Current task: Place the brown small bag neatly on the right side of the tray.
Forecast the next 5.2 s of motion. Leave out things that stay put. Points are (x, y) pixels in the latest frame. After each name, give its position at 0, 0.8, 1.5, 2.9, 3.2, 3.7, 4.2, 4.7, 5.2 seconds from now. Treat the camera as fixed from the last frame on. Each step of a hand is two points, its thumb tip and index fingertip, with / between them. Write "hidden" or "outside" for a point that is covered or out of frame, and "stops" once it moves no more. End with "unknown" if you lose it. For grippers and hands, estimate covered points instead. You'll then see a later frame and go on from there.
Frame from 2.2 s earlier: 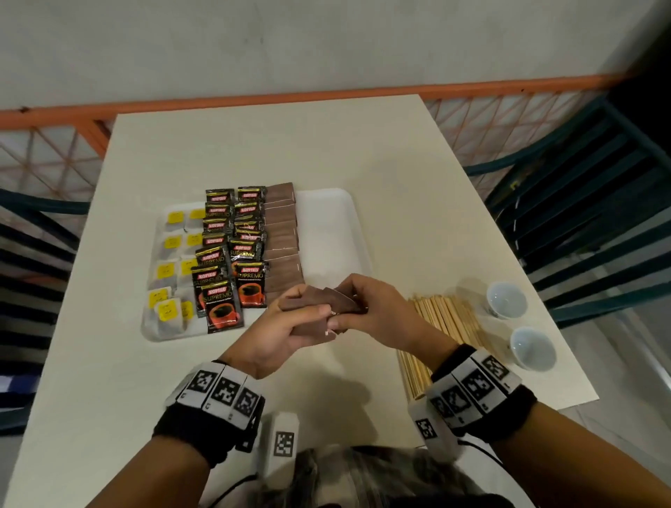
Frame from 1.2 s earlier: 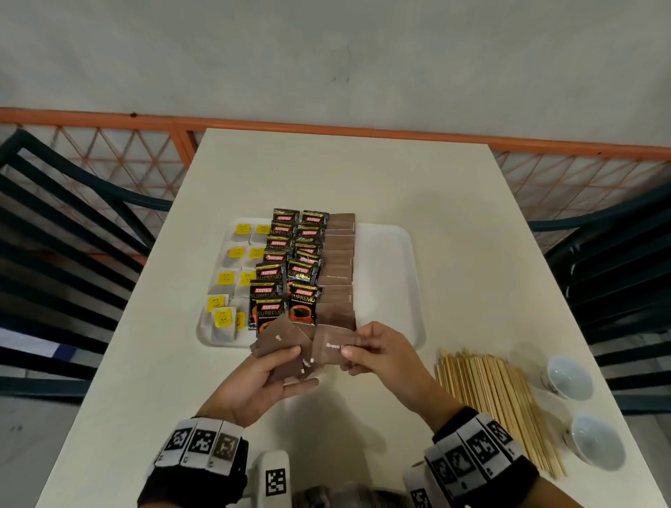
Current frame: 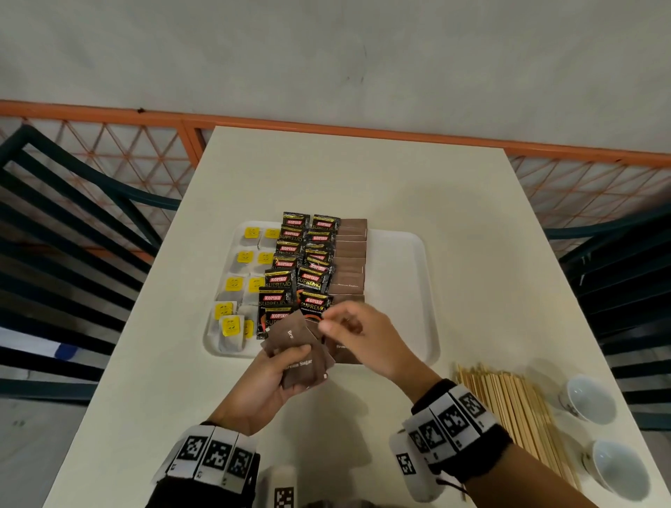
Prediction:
stack of brown sugar packets: (298, 347) (277, 340) (283, 335) (284, 307) (275, 306) (289, 297) (285, 295) (288, 290) (301, 281)
brown sugar packet: hidden hidden hidden (331, 288) (349, 277) (344, 282) (346, 284) (347, 286) hidden
brown sugar packet: hidden hidden hidden hidden hidden hidden (333, 278) (346, 266) (346, 262)
left hand: (310, 346)/(320, 333) (286, 343)/(295, 325) (297, 339)/(302, 320) (306, 307)/(308, 297) (283, 309)/(290, 294) (301, 301)/(296, 285) (294, 298)/(299, 286) (301, 296)/(297, 286) (313, 292)/(313, 281)
right hand: (320, 324)/(321, 313) (369, 304)/(366, 298) (354, 296)/(365, 287) (335, 297)/(331, 289) (356, 275)/(362, 271) (344, 270)/(352, 267) (343, 280)/(339, 274) (356, 260)/(370, 253) (319, 288)/(319, 267)

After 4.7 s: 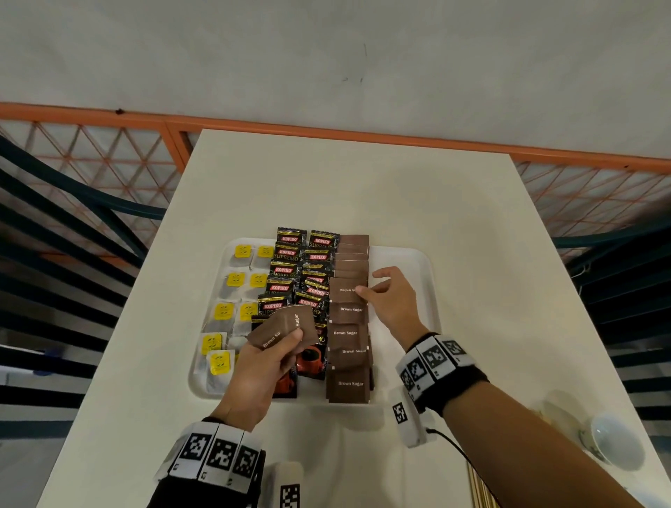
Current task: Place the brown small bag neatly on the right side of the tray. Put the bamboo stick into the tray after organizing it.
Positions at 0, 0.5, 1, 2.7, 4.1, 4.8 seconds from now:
stack of brown sugar packets: (284, 329) (298, 319) (293, 313) (306, 294) (353, 249) (353, 249)
bundle of bamboo sticks: (482, 487) (482, 487) (482, 487) (482, 487) (482, 487) (533, 498)
left hand: (298, 329)/(294, 317) (312, 326)/(312, 314) (308, 314)/(315, 302) (297, 300)/(305, 292) outside (502, 498)/(474, 456)
right hand: (358, 284)/(373, 275) (319, 322)/(318, 297) (306, 331)/(305, 329) (318, 296)/(323, 291) (489, 478)/(488, 481) (521, 480)/(584, 467)

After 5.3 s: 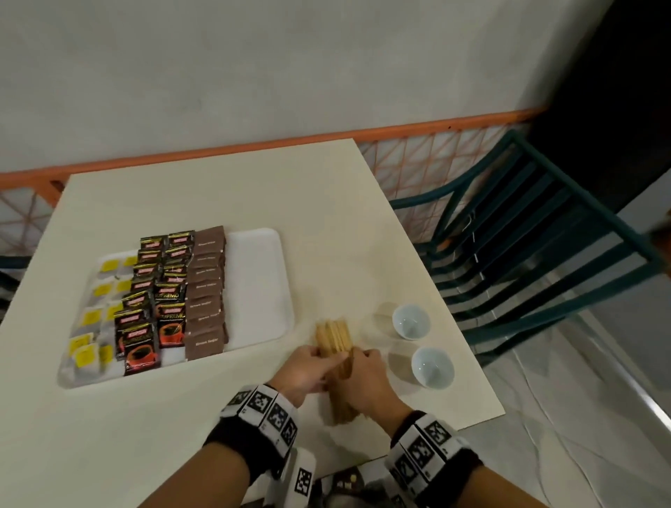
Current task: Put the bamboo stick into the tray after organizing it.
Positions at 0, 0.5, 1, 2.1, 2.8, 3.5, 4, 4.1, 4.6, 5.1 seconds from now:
bundle of bamboo sticks: (339, 369) (338, 361) (334, 352) (308, 266) (302, 285) (321, 287) (348, 326) (344, 328) (326, 315) (323, 279)
single bamboo stick: hidden hidden hidden hidden (254, 270) (272, 301) (278, 301) (286, 302) hidden hidden
left hand: (346, 352)/(342, 356) (352, 342)/(340, 350) (344, 337)/(341, 342) (283, 291)/(307, 279) (286, 288)/(308, 274) (304, 301)/(326, 300) (275, 320)/(272, 316) (287, 312)/(284, 306) (303, 312)/(307, 297) (272, 305)/(305, 305)
right hand: (331, 371)/(344, 358) (327, 367)/(332, 360) (327, 344)/(335, 338) (273, 276)/(290, 246) (268, 293)/(278, 263) (294, 291)/(304, 275) (326, 322)/(329, 310) (321, 323)/(325, 313) (303, 303)/(297, 302) (293, 276)/(300, 268)

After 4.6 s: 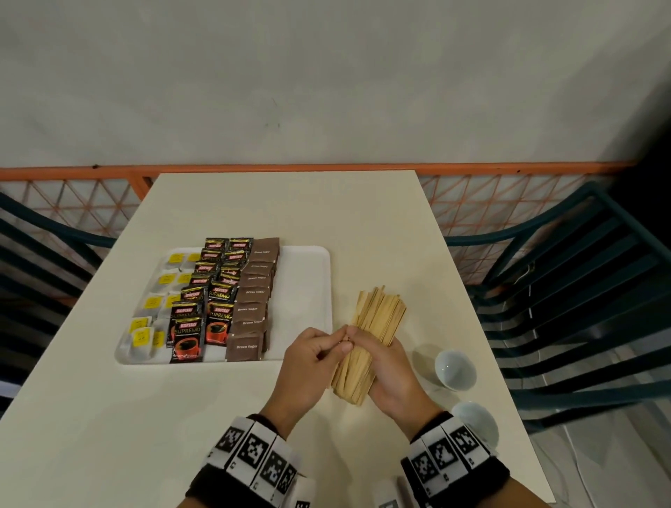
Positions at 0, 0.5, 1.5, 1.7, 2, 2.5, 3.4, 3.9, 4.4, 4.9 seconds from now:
bundle of bamboo sticks: (368, 346) (371, 308) (338, 350) (338, 362) (341, 378) (338, 367) (312, 311) (304, 311) (305, 309) (307, 301)
left hand: (346, 338)/(352, 324) (317, 325)/(349, 331) (359, 339)/(360, 311) (353, 341)/(357, 322) (361, 355)/(364, 339) (356, 360)/(362, 345) (289, 288)/(301, 292) (291, 287)/(297, 301) (287, 305)/(294, 293) (188, 361)/(196, 349)
right hand: (347, 329)/(341, 327) (344, 300)/(350, 294) (313, 355)/(312, 347) (317, 359)/(316, 366) (340, 380)/(342, 358) (328, 374)/(325, 359) (282, 308)/(285, 302) (295, 297)/(305, 299) (293, 306)/(316, 293) (321, 347)/(331, 325)

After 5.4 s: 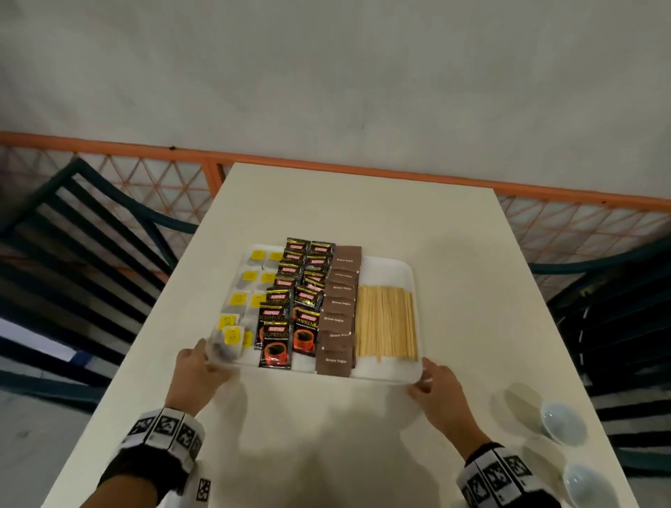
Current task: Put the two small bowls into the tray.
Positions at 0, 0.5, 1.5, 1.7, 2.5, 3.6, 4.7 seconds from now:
small white bowl: (563, 424) (563, 424) (563, 424) (563, 424) (558, 420) (420, 269) (417, 263)
small white bowl: (590, 488) hidden hidden hidden (579, 480) (445, 245) (410, 227)
left hand: (228, 376)/(215, 359) (224, 337)/(219, 327) (232, 279)/(223, 270) (245, 282)/(236, 259) (539, 441)/(565, 404) (431, 277)/(419, 240) (424, 272)/(414, 238)
right hand: (408, 388)/(410, 367) (396, 354)/(397, 333) (382, 291)/(393, 279) (377, 301)/(389, 285) (544, 483)/(581, 458) (436, 255)/(446, 227) (404, 233)/(414, 203)

